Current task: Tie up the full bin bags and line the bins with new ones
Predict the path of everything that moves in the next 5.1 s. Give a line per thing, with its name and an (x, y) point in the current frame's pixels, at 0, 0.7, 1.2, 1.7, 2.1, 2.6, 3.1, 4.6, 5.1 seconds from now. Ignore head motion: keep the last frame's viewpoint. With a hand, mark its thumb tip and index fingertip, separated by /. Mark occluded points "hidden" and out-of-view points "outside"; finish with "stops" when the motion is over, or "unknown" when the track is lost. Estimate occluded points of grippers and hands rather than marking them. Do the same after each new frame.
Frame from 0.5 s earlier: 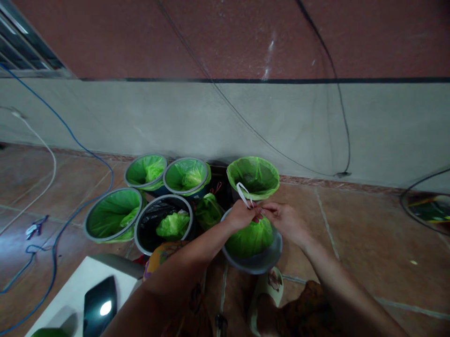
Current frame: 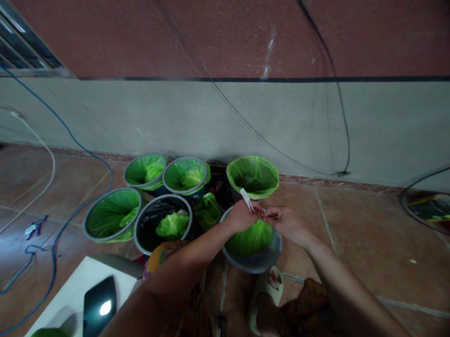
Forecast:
left hand: (259, 218)/(264, 215) (260, 217)/(269, 208) (262, 211)/(260, 211) (260, 211)/(259, 214) (256, 211)/(255, 214) (259, 215)/(251, 224) (263, 203)/(257, 210) (263, 209)/(262, 217) (259, 204)/(260, 212)
right hand: (264, 218)/(262, 222) (261, 210)/(256, 208) (261, 215)/(257, 213) (275, 208)/(270, 211) (285, 200)/(283, 200) (294, 194)/(298, 201) (288, 195)/(290, 196) (259, 217)/(255, 212) (254, 214)/(250, 206)

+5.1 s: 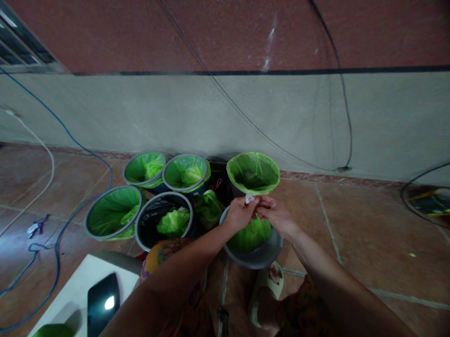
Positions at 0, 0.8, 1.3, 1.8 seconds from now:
left hand: (260, 200)/(261, 208) (254, 207)/(254, 205) stops
right hand: (255, 210)/(251, 203) (251, 213)/(252, 216) (258, 211)/(260, 210) (258, 211)/(258, 209)

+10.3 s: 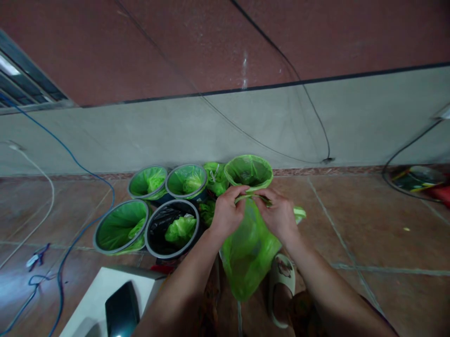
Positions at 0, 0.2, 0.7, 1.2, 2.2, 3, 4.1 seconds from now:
empty green bin bag: (250, 246) (250, 228) (253, 209) (245, 219) (256, 229) (263, 246) (253, 241)
left hand: (241, 200)/(252, 190) (236, 195)/(243, 190) (244, 200)/(246, 197) (242, 200)/(250, 198) (240, 200)/(245, 199) (230, 202)/(236, 199) (229, 202)/(235, 200)
right hand: (257, 196)/(252, 197) (273, 186)/(270, 187) (274, 194)/(275, 175) (256, 200)/(250, 198) (262, 197)/(254, 195) (265, 211)/(266, 194) (262, 201)/(255, 198)

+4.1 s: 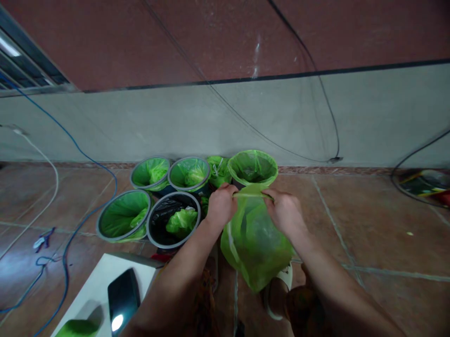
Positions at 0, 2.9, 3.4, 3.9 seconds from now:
empty green bin bag: (255, 237) (253, 228) stops
left hand: (232, 197)/(238, 195) (246, 214)/(248, 215) (250, 197)/(249, 201) (240, 210)/(244, 207)

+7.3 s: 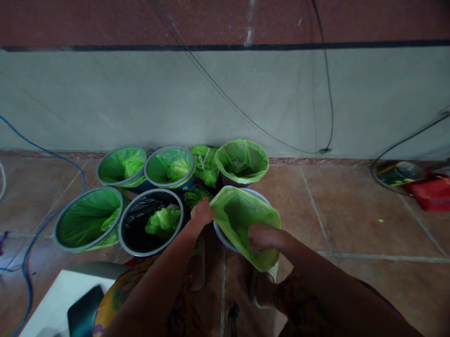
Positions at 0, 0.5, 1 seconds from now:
left hand: (210, 211)/(207, 203) (213, 218)/(210, 196) (230, 205)/(228, 191)

